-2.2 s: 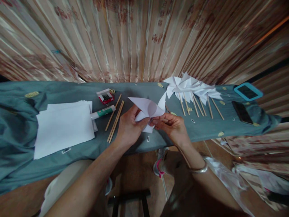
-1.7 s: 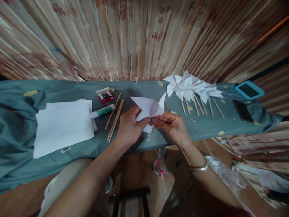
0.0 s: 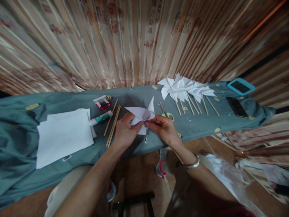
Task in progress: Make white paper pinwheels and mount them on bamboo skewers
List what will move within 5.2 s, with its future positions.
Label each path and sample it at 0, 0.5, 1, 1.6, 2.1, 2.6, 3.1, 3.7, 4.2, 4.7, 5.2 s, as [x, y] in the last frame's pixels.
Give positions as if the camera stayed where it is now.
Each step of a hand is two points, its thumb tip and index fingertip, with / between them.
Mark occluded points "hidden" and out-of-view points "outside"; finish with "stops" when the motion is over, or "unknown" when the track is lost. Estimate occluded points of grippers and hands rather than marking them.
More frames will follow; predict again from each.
right hand: [144, 125]/[145, 122] [144, 126]/[145, 125] [145, 125]/[144, 126] [146, 123]/[144, 124] [146, 123]/[145, 122] [147, 123]/[144, 121] [147, 122]/[146, 121] [145, 123]/[145, 122] [145, 122]/[145, 121] [146, 122]/[146, 121] [147, 120]/[147, 120]

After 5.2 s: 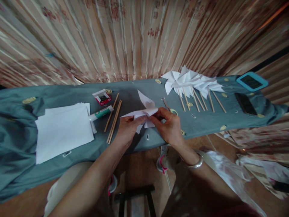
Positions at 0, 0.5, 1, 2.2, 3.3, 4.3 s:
right hand: [150, 116]/[150, 117] [150, 116]/[152, 118] [159, 111]/[160, 109] [154, 121]/[146, 114] [152, 119]/[148, 118] [150, 118]/[150, 120]

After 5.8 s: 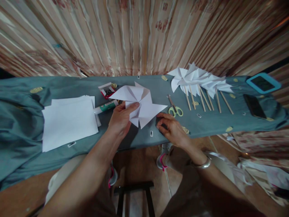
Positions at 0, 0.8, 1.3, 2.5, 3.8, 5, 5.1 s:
white paper pinwheel: [140, 105] [144, 106] [145, 106] [146, 106] [142, 103] [146, 107] [146, 108]
left hand: [142, 103]/[139, 100] [149, 109]/[145, 106] [150, 111]/[147, 107] [152, 113]/[149, 110] [142, 105]/[139, 102] [148, 113]/[147, 113] [149, 113]/[148, 114]
right hand: [159, 125]/[158, 127] [152, 123]/[148, 122] [152, 116]/[153, 120] [152, 114]/[153, 119] [158, 126]/[156, 129] [152, 115]/[150, 114] [152, 115]/[150, 115]

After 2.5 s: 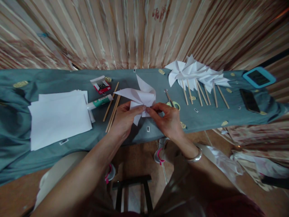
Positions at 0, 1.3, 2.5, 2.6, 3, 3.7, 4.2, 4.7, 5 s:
white paper pinwheel: [142, 101] [137, 97] [142, 102] [142, 102] [143, 103] [145, 105] stops
left hand: [148, 107]/[145, 105] [137, 100]/[134, 96] [144, 108]/[143, 108] [144, 108]/[143, 109] [145, 109]/[145, 109] [146, 111]/[147, 111] [146, 112]/[147, 112] [144, 112]/[145, 114] [144, 112]/[145, 114]
right hand: [148, 109]/[149, 114] [155, 122]/[152, 124] [148, 110]/[145, 109] [148, 110]/[146, 110] [148, 110]/[146, 111] stops

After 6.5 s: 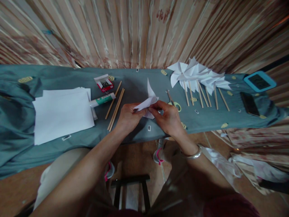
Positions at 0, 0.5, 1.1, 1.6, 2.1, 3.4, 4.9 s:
right hand: [150, 109]/[149, 111] [150, 109]/[148, 110] [150, 108]/[149, 109] [149, 108]/[149, 109] [149, 108]/[148, 109] [148, 107]/[148, 109] [158, 100]/[158, 91]

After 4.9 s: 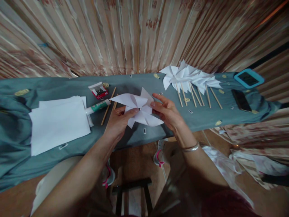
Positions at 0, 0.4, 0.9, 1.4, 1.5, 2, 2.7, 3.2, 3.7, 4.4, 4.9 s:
white paper pinwheel: [140, 108] [142, 109] [142, 110] [142, 111] [142, 111] [141, 112] [145, 106] [158, 99] [162, 103] [163, 100] [157, 140]
bamboo skewer: [108, 107] [108, 107] [108, 107] [108, 107] [108, 107] [108, 107] [108, 107] [108, 107] [111, 100] [118, 96] [132, 120]
left hand: [140, 109]/[138, 109] [140, 111]/[138, 110] [140, 112]/[138, 112] [141, 114]/[138, 115] [141, 113]/[138, 116] [139, 114]/[135, 118] [137, 119]/[136, 112] [107, 100]/[110, 98] [113, 98]/[115, 92] [124, 90]/[128, 83] [146, 111]/[146, 108]
right hand: [149, 104]/[150, 95] [147, 110]/[146, 104] [143, 115]/[144, 102] [142, 115]/[144, 101] [142, 115]/[144, 101] [141, 114]/[143, 102] [145, 109]/[146, 102] [159, 101]/[160, 96] [163, 105]/[163, 100] [163, 104]/[164, 97] [159, 132]/[156, 120]

